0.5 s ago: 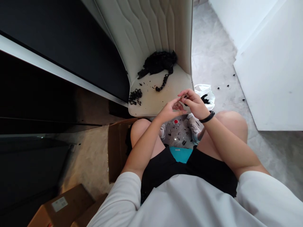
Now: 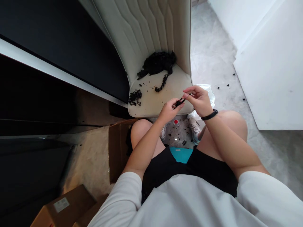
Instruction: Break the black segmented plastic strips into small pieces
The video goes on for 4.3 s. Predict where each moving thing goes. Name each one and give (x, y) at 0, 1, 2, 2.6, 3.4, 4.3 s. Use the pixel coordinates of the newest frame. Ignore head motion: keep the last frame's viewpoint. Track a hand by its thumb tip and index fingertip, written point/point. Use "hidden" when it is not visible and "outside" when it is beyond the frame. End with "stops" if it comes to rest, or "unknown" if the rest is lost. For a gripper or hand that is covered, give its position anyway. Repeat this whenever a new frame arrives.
black segmented plastic strip: (179, 103) (178, 104) (178, 102) (176, 102) (188, 101) hidden
left hand: (184, 104)/(183, 103) (177, 99)/(175, 107) (179, 100)/(172, 103) (173, 99)/(171, 108) (177, 104)/(174, 101) (178, 103)/(177, 96)
right hand: (183, 95)/(184, 92) (176, 98)/(182, 108) (178, 97)/(181, 107) (183, 97)/(184, 106) (177, 102)/(185, 102) (204, 85)/(205, 82)

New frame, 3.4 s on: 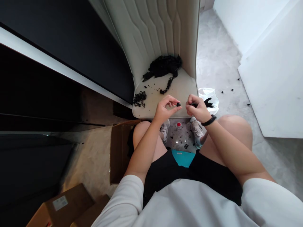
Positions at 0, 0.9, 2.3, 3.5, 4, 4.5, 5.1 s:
black segmented plastic strip: (193, 105) hidden (185, 111) (181, 107) (183, 105) (193, 110) (191, 106)
small black plastic piece: hidden hidden hidden hidden hidden (173, 119) (177, 106)
left hand: (183, 107)/(179, 104) (183, 106)/(182, 100) (186, 112)/(186, 112) (185, 105)/(177, 111) (178, 103)/(177, 112) (173, 116)/(171, 124) (181, 108)/(177, 104)
right hand: (183, 105)/(190, 105) (210, 89)/(211, 87) (182, 104)/(184, 113) (183, 101)/(184, 113) (192, 99)/(191, 109) (197, 101)/(198, 110) (185, 109)/(187, 107)

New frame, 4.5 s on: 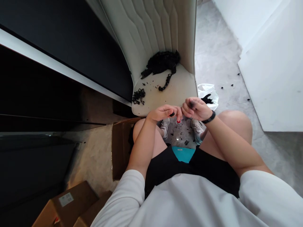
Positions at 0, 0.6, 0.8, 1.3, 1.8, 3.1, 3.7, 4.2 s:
black segmented plastic strip: (191, 105) (190, 102) (187, 105) (222, 87) (187, 97) (178, 105) (181, 105) (178, 104)
small black plastic piece: (172, 115) (175, 102) (178, 103) hidden hidden hidden hidden hidden
left hand: (171, 111)/(170, 121) (179, 104)/(176, 100) (182, 106)/(179, 100) (176, 96)/(166, 88) (185, 109)/(182, 106) (184, 109)/(177, 111) (181, 100)/(174, 107) (177, 101)/(175, 108)
right hand: (195, 96)/(196, 106) (183, 105)/(186, 103) (177, 106)/(179, 104) (208, 93)/(215, 83) (183, 96)/(179, 97) (178, 102)/(184, 110) (180, 100)/(182, 109) (181, 100)/(182, 110)

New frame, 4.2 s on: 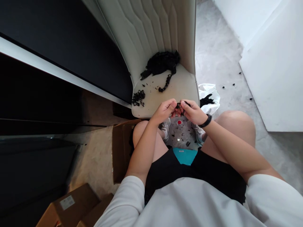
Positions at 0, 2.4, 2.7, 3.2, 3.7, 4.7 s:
black segmented plastic strip: (167, 83) hidden (166, 87) (169, 79) (178, 102) (182, 104)
left hand: (177, 103)/(176, 110) (185, 123)/(185, 117) (185, 123)/(185, 117) (176, 107)/(177, 105) (175, 106)/(179, 97) (183, 109)/(183, 99)
right hand: (181, 102)/(182, 111) (133, 80)/(132, 82) (168, 87)/(162, 84) (167, 74)/(166, 72) (177, 105)/(175, 93) (179, 104)/(179, 99)

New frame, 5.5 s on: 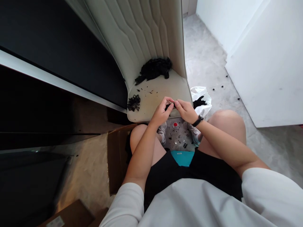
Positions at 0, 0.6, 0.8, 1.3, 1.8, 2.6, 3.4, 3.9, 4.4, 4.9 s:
black segmented plastic strip: (170, 107) (171, 110) (171, 117) (174, 111) (176, 105) (184, 107) (203, 103) (178, 104) (177, 106) (178, 109)
small black plastic piece: hidden hidden hidden hidden (168, 110) (173, 105) hidden hidden hidden hidden
left hand: (174, 104)/(173, 102) (179, 107)/(174, 114) (176, 104)/(172, 114) (176, 103)/(170, 113) (164, 102)/(164, 115) (176, 108)/(176, 99) (178, 108)/(177, 97) (180, 108)/(179, 104) (178, 109)/(178, 108) (179, 107)/(176, 113)
right hand: (174, 102)/(179, 109) (173, 105)/(178, 113) (175, 102)/(179, 112) (174, 104)/(177, 113) (183, 97)/(183, 108) (174, 105)/(175, 110) (199, 93)/(196, 86) (179, 100)/(174, 96) (177, 100)/(184, 111) (174, 105)/(181, 114)

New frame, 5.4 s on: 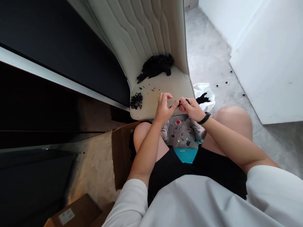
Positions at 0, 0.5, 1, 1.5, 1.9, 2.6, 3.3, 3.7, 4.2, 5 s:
black segmented plastic strip: (183, 103) (180, 106) (181, 106) (196, 101) (189, 104) (194, 104) (185, 106) (184, 108) (179, 104) (184, 100)
small black plastic piece: hidden hidden hidden (171, 100) (179, 101) hidden hidden hidden hidden hidden
left hand: (180, 101)/(173, 103) (180, 102)/(174, 113) (168, 105)/(166, 117) (174, 102)/(175, 97) (181, 105)/(181, 94) (189, 109)/(185, 93) (187, 108)/(184, 110) (186, 107)/(184, 111) (182, 103)/(177, 105) (171, 102)/(175, 110)
right hand: (181, 98)/(184, 110) (179, 100)/(184, 111) (193, 86)/(194, 103) (194, 90)/(185, 96) (180, 102)/(179, 102) (192, 96)/(184, 102) (180, 103)/(188, 111) (177, 106)/(184, 112) (181, 101)/(185, 110) (190, 91)/(192, 101)

